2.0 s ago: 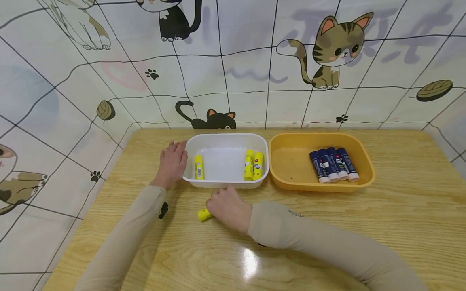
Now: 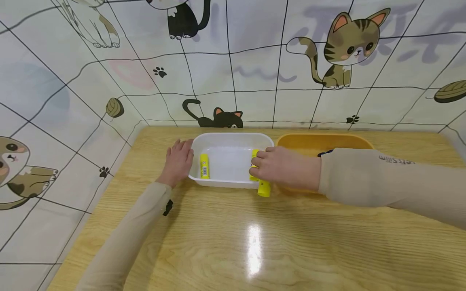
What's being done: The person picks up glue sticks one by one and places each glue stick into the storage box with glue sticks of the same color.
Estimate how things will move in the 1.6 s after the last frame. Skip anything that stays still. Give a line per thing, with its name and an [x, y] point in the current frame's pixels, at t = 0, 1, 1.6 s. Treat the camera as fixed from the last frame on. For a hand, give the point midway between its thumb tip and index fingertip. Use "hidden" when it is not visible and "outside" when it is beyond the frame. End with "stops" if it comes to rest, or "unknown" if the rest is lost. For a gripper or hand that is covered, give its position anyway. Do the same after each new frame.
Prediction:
yellow glue stick: [264, 187] [252, 173] [244, 175]
right hand: [271, 171] [254, 164] [245, 169]

